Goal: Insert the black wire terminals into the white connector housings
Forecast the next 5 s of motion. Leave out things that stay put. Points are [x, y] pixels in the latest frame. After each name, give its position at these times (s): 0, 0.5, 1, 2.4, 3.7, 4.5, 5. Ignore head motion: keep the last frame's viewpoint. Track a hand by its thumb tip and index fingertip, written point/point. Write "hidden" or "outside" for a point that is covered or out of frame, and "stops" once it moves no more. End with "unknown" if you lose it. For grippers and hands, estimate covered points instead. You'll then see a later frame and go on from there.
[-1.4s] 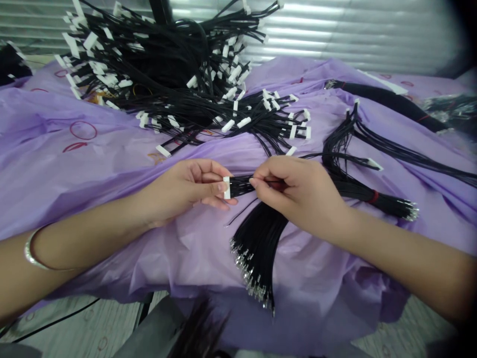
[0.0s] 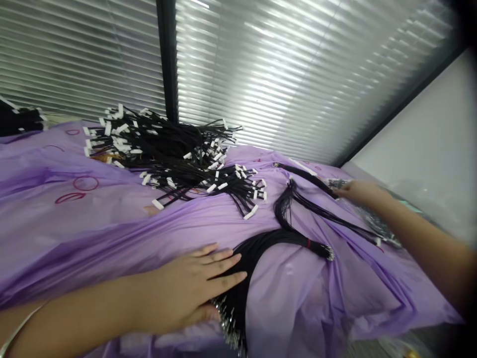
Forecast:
black wire harness with white connectors: hidden hidden hidden [255, 224] [227, 221] [223, 233] [224, 235]
left hand: [224, 317]/[249, 277] [227, 325]/[250, 290] [223, 320]/[247, 291] [192, 198]/[209, 206] [211, 223]/[214, 223] [217, 237]/[224, 237] [217, 240]/[224, 238]
right hand: [321, 190]/[337, 198] [278, 207]/[274, 201] [281, 192]/[284, 197] [312, 214]/[306, 209] [233, 258]/[234, 262] [236, 229]/[240, 240] [239, 233]/[242, 243]

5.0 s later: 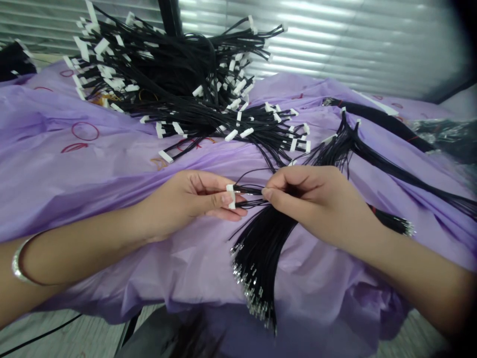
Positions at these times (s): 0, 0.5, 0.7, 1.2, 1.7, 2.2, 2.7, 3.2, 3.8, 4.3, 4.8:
right hand: [269, 194]/[273, 207] [268, 195]/[276, 211] [268, 195]/[273, 209] [263, 197]/[261, 208] [268, 195]/[270, 209] [269, 196]/[271, 209] [268, 198]/[268, 209] [263, 198]/[260, 206] [260, 197]/[260, 208] [260, 198]/[261, 212] [256, 201]/[254, 211]

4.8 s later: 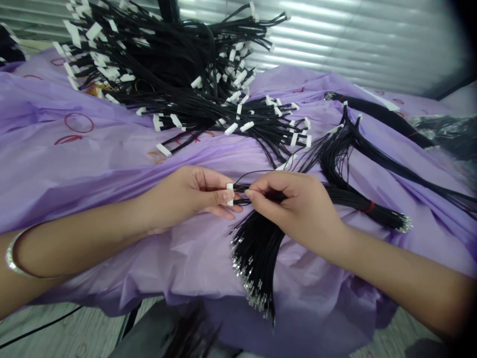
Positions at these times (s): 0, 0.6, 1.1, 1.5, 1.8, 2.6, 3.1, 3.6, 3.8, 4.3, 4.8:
black wire harness with white connectors: [240, 194] [239, 196] [239, 193] [246, 177] [243, 186] [240, 188] [247, 175] [245, 192] [246, 193] [244, 195] [240, 190]
left hand: [241, 198]/[246, 201] [242, 202]/[251, 202] [242, 197]/[247, 199] [234, 178]/[229, 182] [237, 189]/[237, 190] [238, 190]/[240, 194] [231, 176]/[229, 185] [240, 196]/[244, 199] [240, 199]/[245, 203] [240, 201]/[243, 203] [238, 193]/[241, 197]
right hand: [256, 195]/[254, 205] [249, 196]/[249, 207] [254, 193]/[252, 193] [251, 215]/[251, 220] [259, 198]/[260, 201] [254, 191]/[250, 189] [252, 219]/[253, 224] [257, 199]/[255, 206] [258, 199]/[254, 205] [256, 199]/[252, 205] [252, 196]/[249, 197]

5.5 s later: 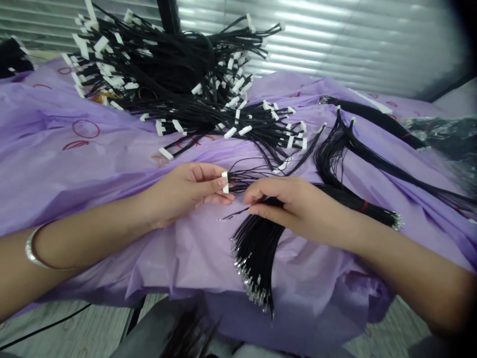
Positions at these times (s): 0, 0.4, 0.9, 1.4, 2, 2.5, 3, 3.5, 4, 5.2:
black wire harness with white connectors: [244, 180] [244, 184] [243, 187] [242, 186] [238, 188] [239, 188] [234, 188] [241, 175] [241, 178] [239, 188]
left hand: [233, 183]/[229, 190] [234, 187]/[236, 193] [236, 190]/[241, 192] [236, 191]/[236, 194] [236, 190]/[240, 191] [237, 192]/[242, 193] [237, 192]/[242, 192] [231, 178]/[232, 181] [233, 181]/[230, 185] [237, 190]/[238, 191]
right hand: [251, 210]/[249, 212] [260, 192]/[265, 201] [259, 195]/[264, 204] [259, 196]/[261, 204] [250, 192]/[249, 199] [249, 194]/[248, 202] [241, 194]/[241, 203] [254, 207]/[250, 206] [252, 198]/[247, 201] [250, 192]/[250, 199]

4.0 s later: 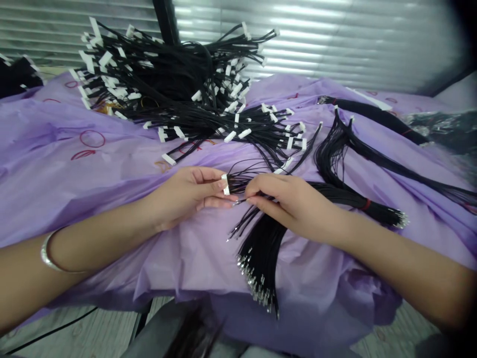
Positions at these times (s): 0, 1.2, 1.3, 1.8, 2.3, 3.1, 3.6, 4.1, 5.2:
black wire harness with white connectors: [241, 181] [240, 190] [240, 190] [237, 194] [238, 189] [259, 174] [259, 178] [251, 165] [239, 192]
left hand: [234, 184]/[231, 188] [238, 193]/[240, 194] [238, 193]/[240, 195] [241, 198]/[244, 198] [239, 191]/[240, 193] [238, 189]/[245, 162] [237, 190]/[242, 178] [218, 161]/[228, 158] [236, 198]/[240, 204]
right hand: [253, 200]/[248, 203] [251, 194]/[251, 201] [251, 195]/[251, 202] [246, 196]/[248, 203] [245, 197]/[244, 198] [249, 215]/[241, 212] [251, 221]/[250, 221] [251, 220]/[255, 224] [253, 199]/[256, 208]

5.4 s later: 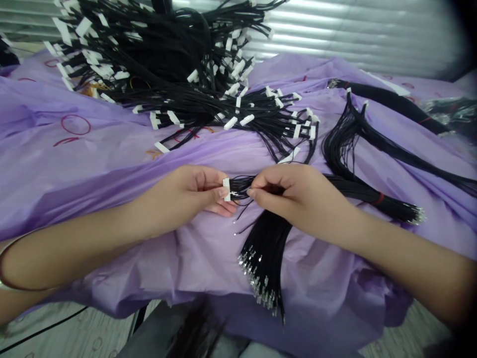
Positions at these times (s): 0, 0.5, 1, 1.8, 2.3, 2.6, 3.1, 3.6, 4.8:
black wire harness with white connectors: [240, 186] [240, 186] [240, 187] [239, 188] [236, 188] [239, 177] [235, 176] [237, 188] [235, 190]
left hand: [237, 193]/[244, 199] [238, 193]/[247, 199] [238, 194]/[245, 200] [238, 196]/[243, 200] [238, 198]/[241, 203] [230, 181]/[232, 185] [231, 180]/[230, 188] [235, 193]/[234, 205] [234, 193]/[236, 200]
right hand: [255, 193]/[260, 204] [256, 194]/[261, 205] [254, 196]/[260, 207] [251, 197]/[256, 207] [245, 196]/[246, 204] [255, 190]/[251, 190] [253, 194]/[252, 201] [254, 187]/[251, 191] [250, 194]/[248, 199]

